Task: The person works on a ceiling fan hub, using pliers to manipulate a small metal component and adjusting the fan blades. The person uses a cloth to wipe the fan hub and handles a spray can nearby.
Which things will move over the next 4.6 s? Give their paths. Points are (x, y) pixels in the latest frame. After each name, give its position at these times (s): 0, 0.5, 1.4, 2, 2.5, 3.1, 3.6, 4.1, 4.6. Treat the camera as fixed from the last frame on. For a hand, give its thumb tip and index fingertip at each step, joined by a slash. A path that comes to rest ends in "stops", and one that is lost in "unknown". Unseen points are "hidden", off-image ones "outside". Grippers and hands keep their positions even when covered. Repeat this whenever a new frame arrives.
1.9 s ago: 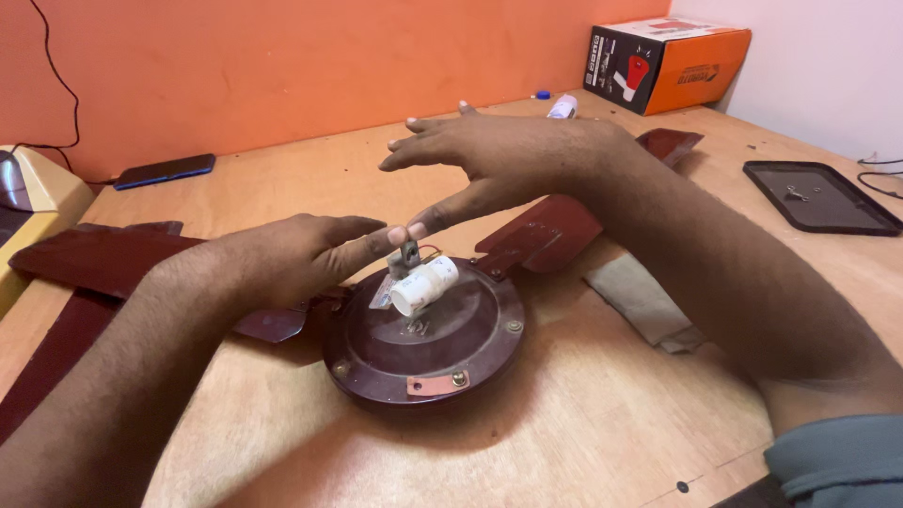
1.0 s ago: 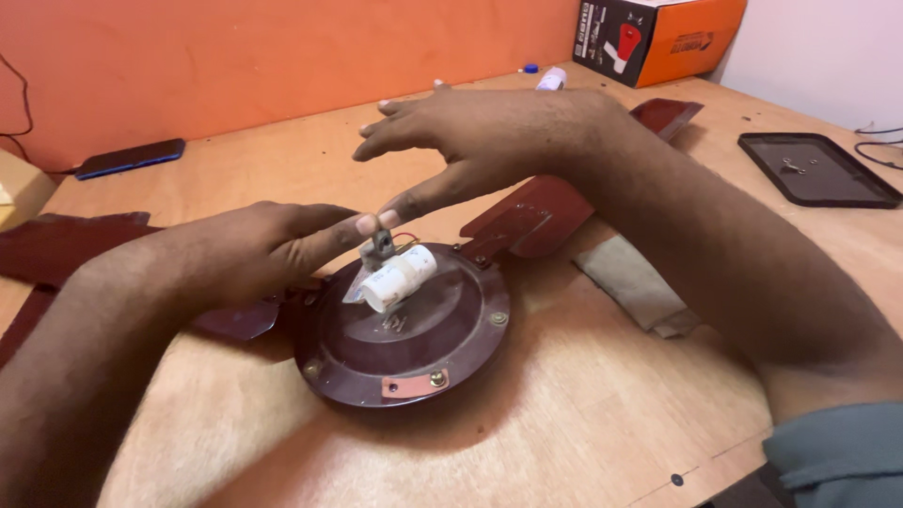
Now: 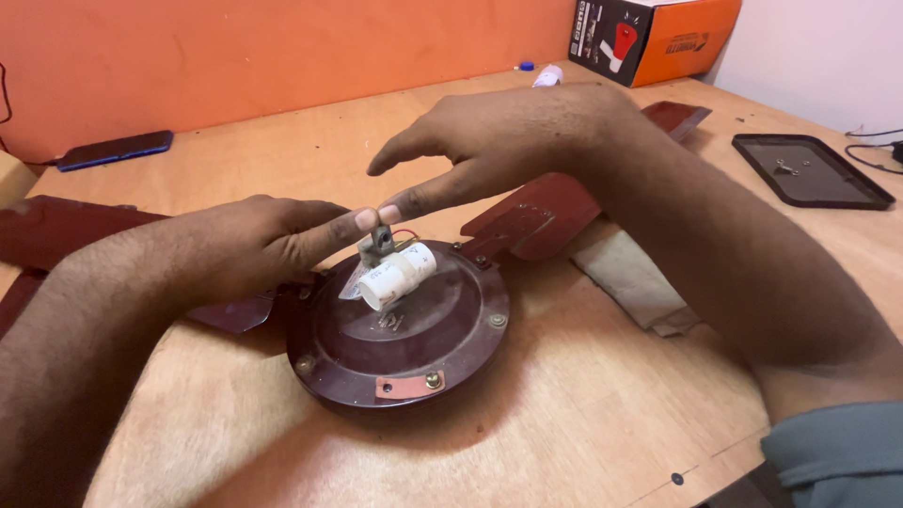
left hand: (375, 223)/(357, 228) (371, 221)/(351, 238) (374, 220)/(360, 231) (382, 223)/(383, 234) stops
right hand: (388, 226)/(382, 167) (400, 165)/(412, 144) (433, 164)/(441, 108) (587, 116)/(608, 119) (617, 127)/(639, 133) (685, 92)/(680, 76) (673, 137)/(704, 115) (658, 140)/(668, 135) (623, 161)/(648, 160)

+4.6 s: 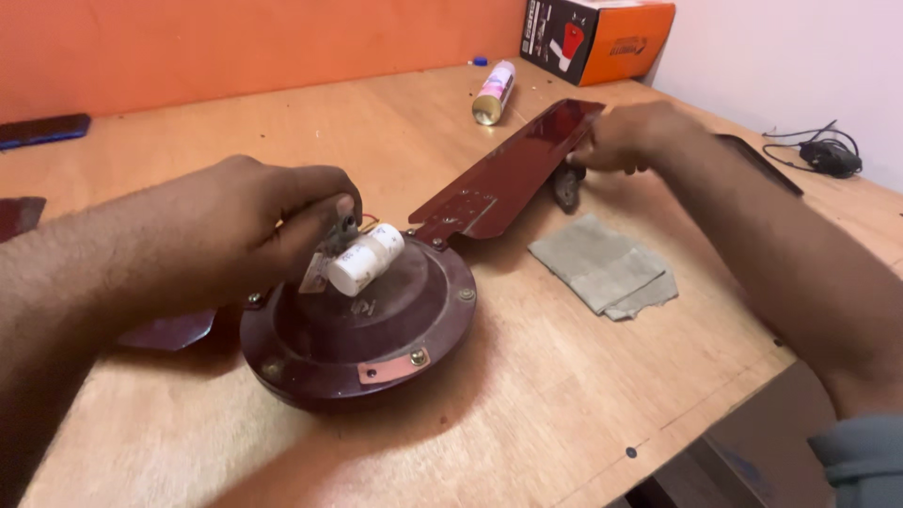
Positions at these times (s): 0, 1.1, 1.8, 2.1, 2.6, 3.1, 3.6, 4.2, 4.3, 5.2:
white and pink spray can: (495, 92) (495, 92) (495, 92) (495, 92) (495, 92) (495, 92) (495, 92) (495, 92) (495, 92) (628, 104)
red and black pliers: (569, 182) (584, 179) (607, 148) stops
left hand: (338, 211)/(345, 235) (340, 211)/(346, 229) (338, 213)/(348, 232) (348, 222)/(342, 240) (353, 248)/(348, 236) (345, 239)/(331, 243) (347, 238)/(319, 248) (344, 235)/(324, 246) (348, 233)/(331, 244) (363, 238)/(346, 234)
right hand: (576, 161)/(598, 161) (574, 161)/(612, 170) (513, 191)/(497, 149) (522, 191)/(501, 143) (509, 186)/(490, 128) (497, 178)/(478, 135) (506, 194)/(490, 135) (530, 186)/(517, 146) (532, 184)/(518, 147) (610, 143)/(620, 122)

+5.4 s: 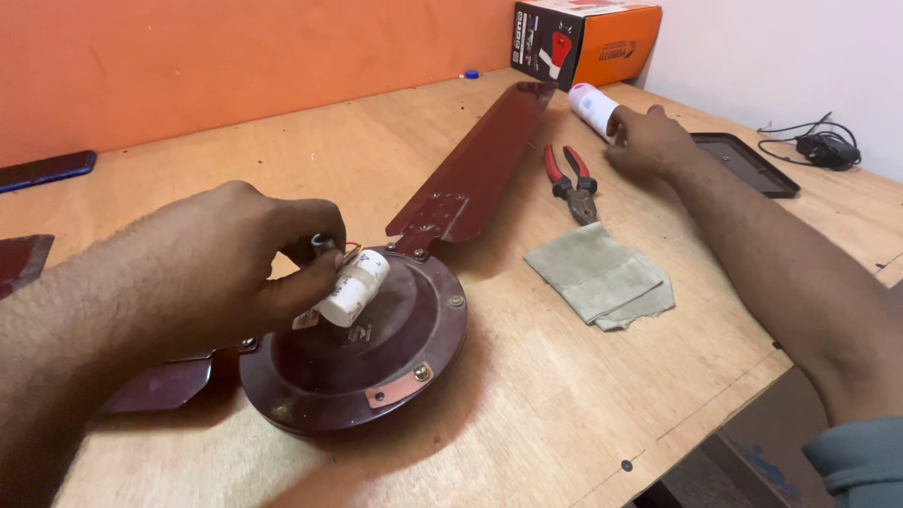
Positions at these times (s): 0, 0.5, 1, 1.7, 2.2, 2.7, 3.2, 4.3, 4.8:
white and pink spray can: (598, 113) (616, 102) (617, 106) (536, 207) (499, 174) (499, 165) (505, 154) (544, 134) (545, 133)
red and black pliers: (573, 186) (573, 186) (573, 186) (573, 186) (573, 186) (573, 186) (562, 213) (582, 190) (582, 190)
left hand: (330, 270)/(317, 273) (331, 277)/(330, 262) (320, 274)/(320, 264) (325, 275)/(318, 269) (330, 280)/(336, 259) (381, 335)/(320, 225) (361, 388)/(328, 286) (334, 408)/(303, 298) (324, 405)/(296, 281)
right hand: (610, 152)/(616, 126) (672, 50)/(672, 48) (701, 37)/(686, 41) (569, 220)/(570, 192) (509, 199)/(524, 164) (526, 198)/(544, 150) (542, 186)/(553, 148) (564, 155)/(605, 125) (575, 150)/(596, 117)

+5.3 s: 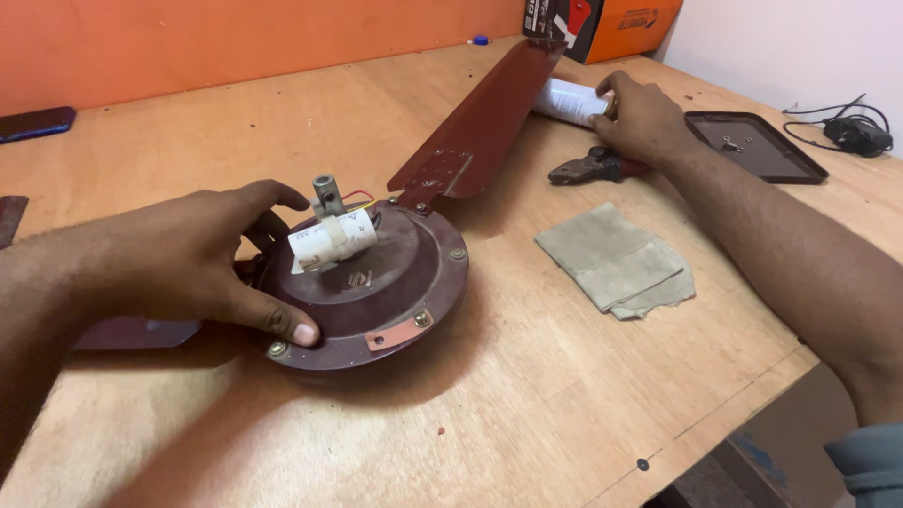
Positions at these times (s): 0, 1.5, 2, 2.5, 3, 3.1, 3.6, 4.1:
white and pink spray can: (567, 102) (526, 87) (516, 86) stops
red and black pliers: (600, 168) (600, 168) (593, 172) (602, 170) (602, 178) (602, 178) (568, 197) (596, 193)
left hand: (308, 342)/(294, 214) (376, 309)/(349, 236) (371, 308)/(342, 238) (377, 308)/(349, 233) (360, 316)/(357, 235) (349, 314)/(332, 244) (351, 316)/(312, 268) (354, 315)/(334, 239)
right hand: (594, 123)/(605, 92) (574, 129)/(575, 113) (580, 162)/(586, 135) (637, 190)/(627, 159) (634, 196)/(637, 176) (639, 195)/(634, 176) (606, 203)/(593, 184) (708, 86)/(725, 68)

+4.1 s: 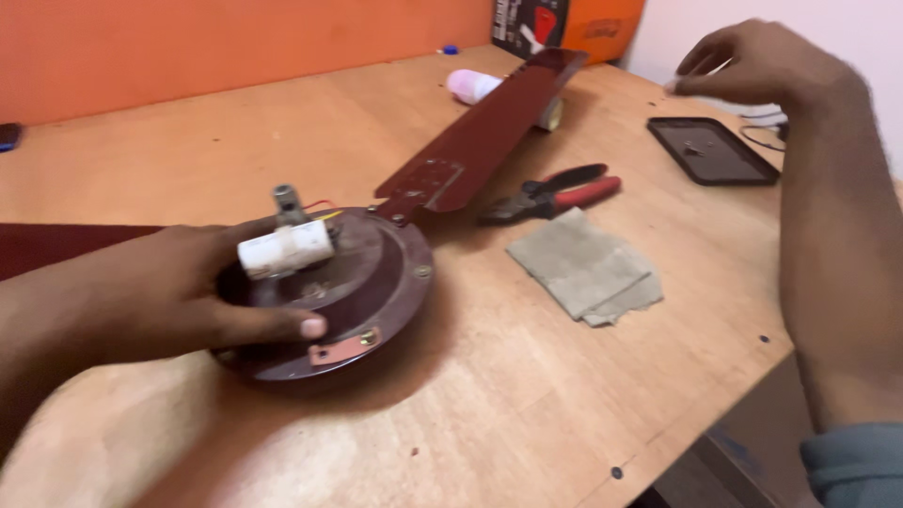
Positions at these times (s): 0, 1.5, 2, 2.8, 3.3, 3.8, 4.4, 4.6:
small metal screw: (691, 150) hidden (319, 359) hidden hidden hidden hidden hidden
left hand: (328, 330)/(308, 253) (327, 348)/(311, 267) (317, 379)/(300, 287) (311, 382)/(301, 274) (307, 394)/(293, 273) (308, 403)/(307, 262) (312, 405)/(309, 253) (304, 399)/(290, 281)
right hand: (675, 94)/(691, 77) (434, 266)/(410, 254) (345, 360)/(344, 342) (333, 367)/(334, 352) (321, 389)/(335, 367) (332, 384)/(353, 366) (334, 384)/(355, 356) (324, 396)/(335, 375)

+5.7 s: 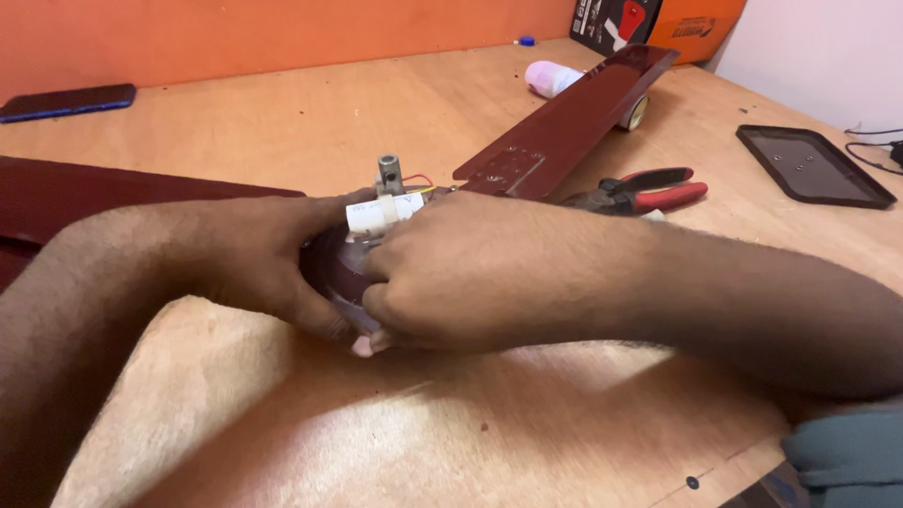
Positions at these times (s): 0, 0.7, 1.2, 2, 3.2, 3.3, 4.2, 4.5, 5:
left hand: (364, 355)/(383, 225) (368, 363)/(384, 247) (384, 348)/(359, 260) (393, 345)/(369, 246) (369, 361)/(394, 239) (365, 359)/(383, 237) (365, 368)/(397, 229) (366, 362)/(384, 241) (368, 363)/(396, 239)
right hand: (398, 348)/(438, 310) (431, 318)/(430, 314) (427, 325)/(423, 314) (408, 334)/(423, 318) (420, 341)/(409, 326) (435, 325)/(433, 317) (432, 326)/(430, 312) (416, 332)/(441, 303) (387, 345)/(409, 305)

